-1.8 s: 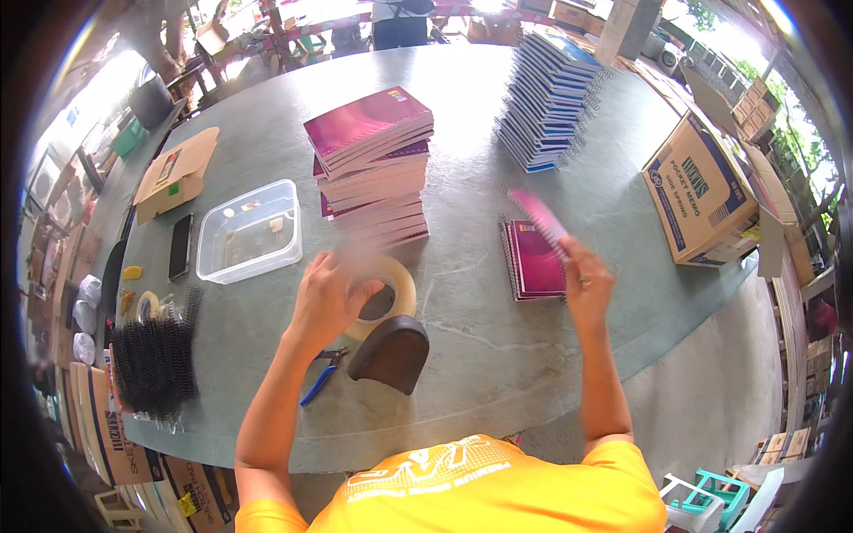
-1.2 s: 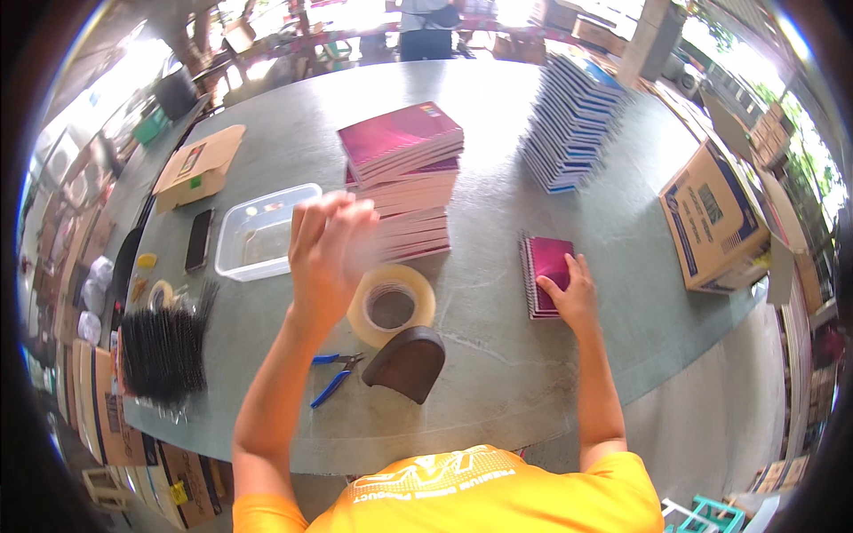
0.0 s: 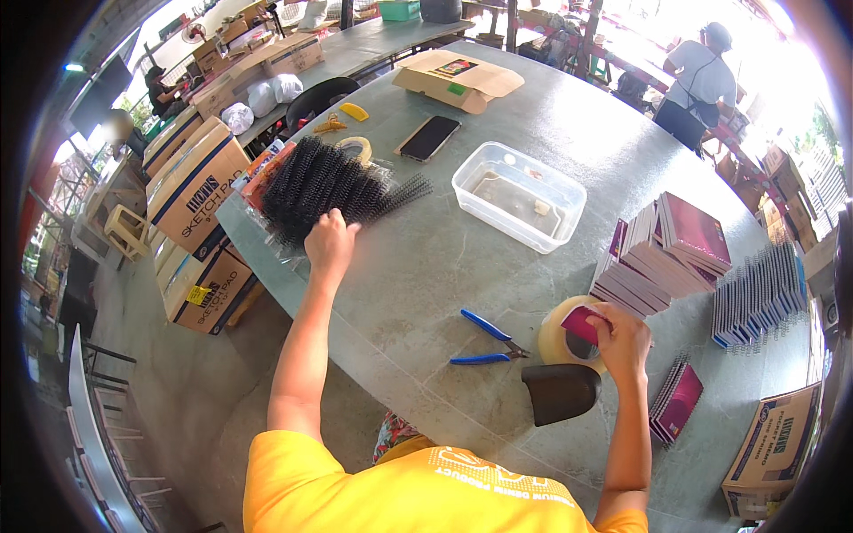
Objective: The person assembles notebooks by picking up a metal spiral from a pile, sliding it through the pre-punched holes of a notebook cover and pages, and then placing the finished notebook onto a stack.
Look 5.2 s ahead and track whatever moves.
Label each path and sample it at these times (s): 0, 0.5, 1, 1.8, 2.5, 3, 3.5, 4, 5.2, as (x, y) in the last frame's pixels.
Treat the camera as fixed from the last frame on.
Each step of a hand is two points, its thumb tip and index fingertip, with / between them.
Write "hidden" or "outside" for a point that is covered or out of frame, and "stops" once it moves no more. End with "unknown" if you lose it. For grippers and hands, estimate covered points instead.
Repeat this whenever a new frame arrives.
black spiral coil: hidden (354, 214) (433, 237) (544, 275) (559, 294) (568, 292) (560, 299) (582, 307) (606, 319)
dark curved rubber pad: (560, 393) (560, 393) (560, 393) (560, 393) (560, 393) (560, 393) (579, 349) (567, 346) (582, 378)
left hand: (349, 216)/(340, 222) (357, 218)/(341, 221) (416, 227)/(416, 219) (539, 292)/(528, 268) (554, 302)/(550, 292) (551, 298)/(548, 287) (555, 357)/(584, 325) (552, 321)/(582, 306) (576, 356)/(599, 343)
right hand: (593, 321)/(594, 311) (588, 324)/(590, 311) (579, 316)/(579, 306) (577, 312)/(575, 306) (573, 313)/(572, 305) (570, 308)/(576, 299) (599, 335)/(601, 319) (598, 342)/(599, 324) (589, 350)/(589, 333)

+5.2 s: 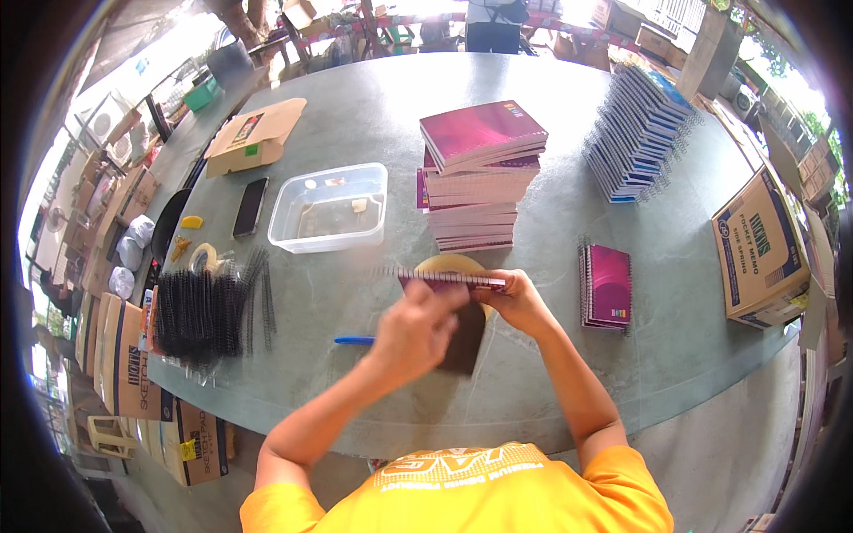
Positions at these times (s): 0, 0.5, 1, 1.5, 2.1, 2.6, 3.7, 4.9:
magenta pocket notebook: (453, 282) (452, 296) (462, 298) (446, 288) (435, 292) (471, 286) (607, 284) (607, 284)
magenta pocket notebook: (481, 131) (481, 131) (481, 131) (481, 131) (481, 131) (481, 131) (481, 131) (466, 241)
black spiral coil: (437, 274) (446, 285) (453, 282) (438, 280) (434, 283) (464, 268) (586, 286) (586, 286)
dark curved rubber pad: (462, 337) (463, 372) stops
left hand: (447, 320)/(459, 294) (429, 294)/(429, 275) (455, 295)/(448, 276) (492, 297)/(497, 279) (495, 303)/(496, 293) (466, 294)/(469, 272) (490, 295)/(495, 283) (445, 254)/(448, 239)
right hand: (467, 302)/(459, 286) (475, 290)/(467, 269) (483, 298)/(479, 282) (488, 302)/(483, 295) (488, 305)/(490, 300) (507, 287)/(507, 292) (617, 286)/(609, 269) (472, 263)/(475, 225)

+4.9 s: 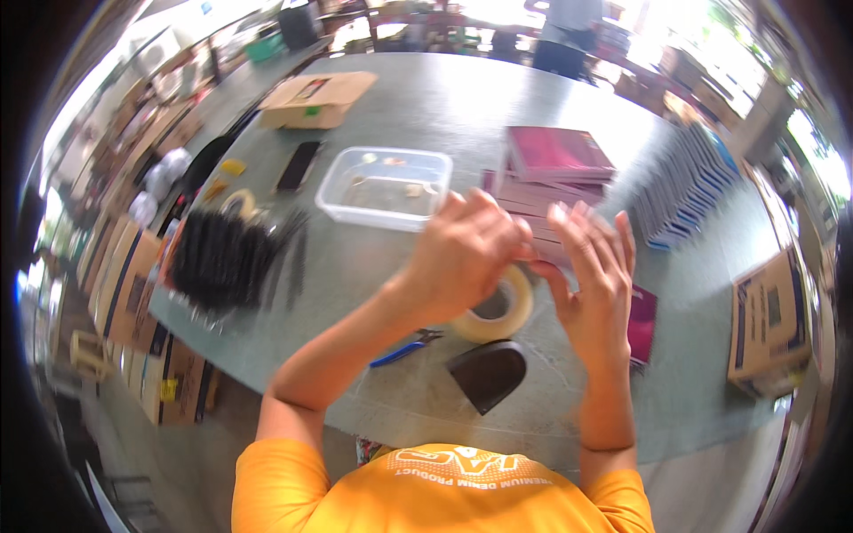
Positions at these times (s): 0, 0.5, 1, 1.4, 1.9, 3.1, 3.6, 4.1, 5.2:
magenta pocket notebook: (536, 248) (491, 283) (498, 285) (496, 284) (488, 282) (495, 284) (506, 285) stops
black spiral coil: hidden (282, 276) (288, 284) (388, 265) (411, 290) (450, 266) (442, 268) (444, 249) (469, 263)
dark curved rubber pad: (488, 374) (488, 374) (488, 374) (488, 374) (488, 374) (488, 374) (488, 374) (502, 377) (494, 278)
left hand: (513, 255)/(519, 242) (310, 278)/(299, 284) (328, 303)/(311, 298) (392, 269)/(399, 266) (408, 290)/(413, 271) (450, 275)/(449, 261) (437, 278)/(432, 270) (487, 368)/(493, 336) (450, 275)/(462, 236)
right hand: (538, 270)/(551, 235) (502, 278)/(500, 265) (506, 284)/(507, 269) (502, 286)/(501, 275) (488, 280)/(483, 266) (482, 276)/(474, 266) (465, 271)/(469, 259) (473, 269)/(477, 255) (510, 296)/(504, 278)

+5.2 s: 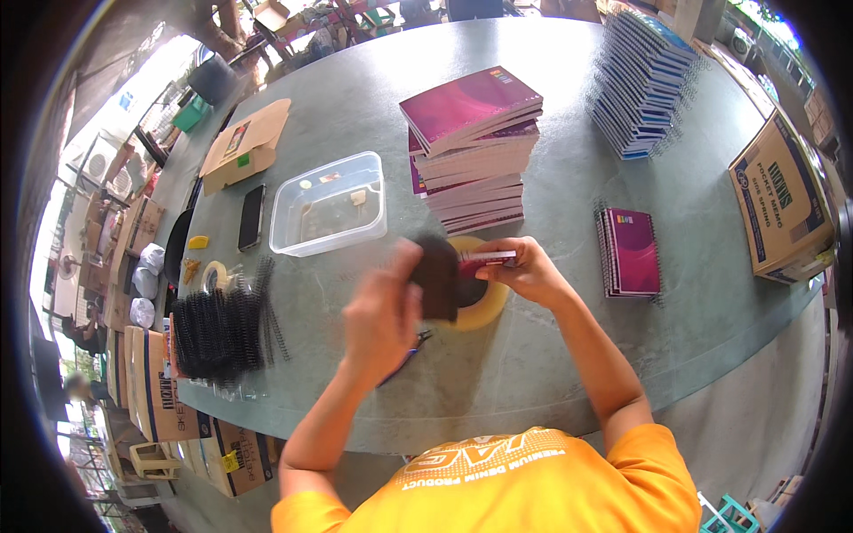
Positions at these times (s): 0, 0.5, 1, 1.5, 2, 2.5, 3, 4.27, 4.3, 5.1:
magenta pocket notebook: (471, 263) (484, 264) (449, 270) (463, 264) (461, 265) (476, 277) (636, 250) stops
magenta pocket notebook: (471, 105) (471, 105) (471, 105) (471, 105) (471, 105) (471, 105) (471, 105) (493, 236) (488, 248) (454, 270)
black spiral coil: (413, 264) (400, 274) (437, 264) (437, 259) (441, 259) (448, 272) (614, 250) hidden hidden (612, 251)
dark curved rubber pad: (433, 277) (462, 293) (481, 363) stops
left hand: (398, 283)/(388, 244) (435, 271)/(428, 242) (488, 334)/(485, 311) (493, 269)/(490, 248) (497, 267)/(498, 255) (504, 275)/(506, 260) (504, 287)/(506, 269) (456, 250)/(469, 234) (456, 265)/(465, 248) (256, 315)/(257, 301)
right hand: (478, 275)/(466, 258) (480, 279)/(465, 265) (474, 273)/(462, 256) (484, 273)/(476, 269) (486, 273)/(476, 271) (501, 285)/(488, 267) (611, 292)/(623, 256) (508, 255)/(507, 202) (493, 268)/(484, 224) (428, 265)/(425, 259)

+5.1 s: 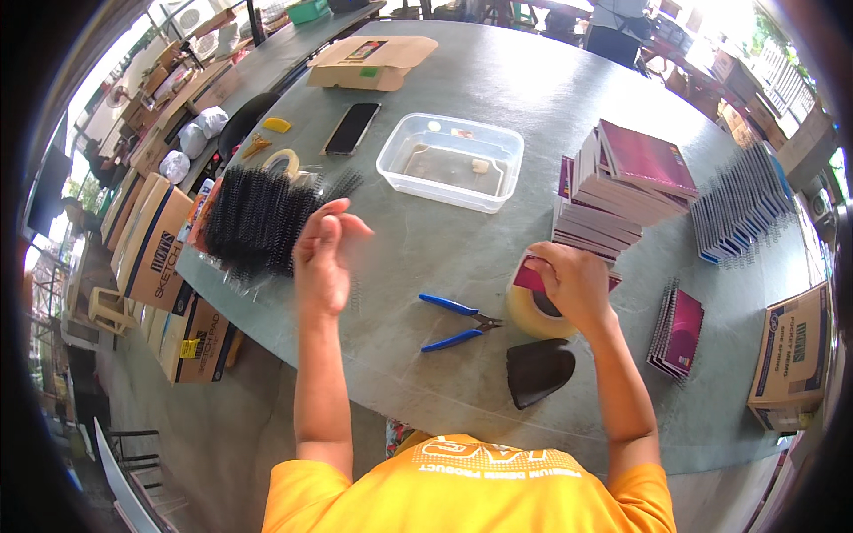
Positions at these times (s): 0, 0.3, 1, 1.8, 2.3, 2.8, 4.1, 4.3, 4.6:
black spiral coil: (344, 253) (442, 257) (453, 274) (492, 269) (507, 254) (503, 251) (503, 242) (523, 256) (524, 262)
dark curved rubber pad: (538, 372) (538, 372) (538, 372) (538, 372) (538, 372) (538, 372) (528, 296) (516, 271) (519, 269)
left hand: (342, 226)/(345, 211) (456, 249)/(447, 231) (463, 270)/(464, 258) (496, 284)/(507, 253) (515, 260)/(500, 267) (499, 262)/(495, 250) (485, 281)/(502, 230) (495, 266)/(504, 241) (501, 269)/(513, 247)
right hand: (536, 262)/(535, 255) (528, 268)/(527, 262) (524, 271)/(519, 260) (528, 261)/(529, 255) (530, 265)/(525, 254) (521, 260)/(524, 247) (568, 290)/(567, 277) (562, 292)/(561, 271) (559, 296)/(556, 274)

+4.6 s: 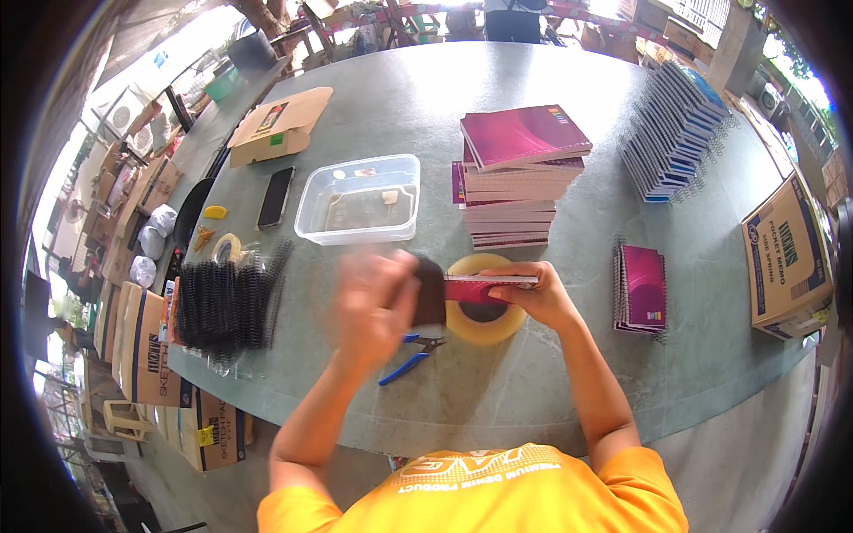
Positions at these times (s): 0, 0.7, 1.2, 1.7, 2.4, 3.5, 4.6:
magenta pocket notebook: (481, 288) (497, 287) (511, 290) (503, 286) (507, 290) (480, 286) (639, 280)
black spiral coil: (440, 278) hidden hidden (496, 278) (503, 278) (476, 275) (620, 279)
dark curved rubber pad: (421, 290) (458, 279) (486, 283) (492, 378) stops
left hand: (414, 293)/(414, 271) (453, 279)/(458, 256) (484, 284)/(491, 261) (491, 295)/(492, 274) (499, 294)/(500, 273) (535, 301)/(537, 289) (534, 338)/(539, 313)
right hand: (492, 297)/(483, 277) (502, 299)/(486, 280) (500, 299)/(489, 280) (511, 294)/(500, 280) (527, 295)/(524, 279) (525, 300)/(529, 288) (662, 295)/(666, 274)

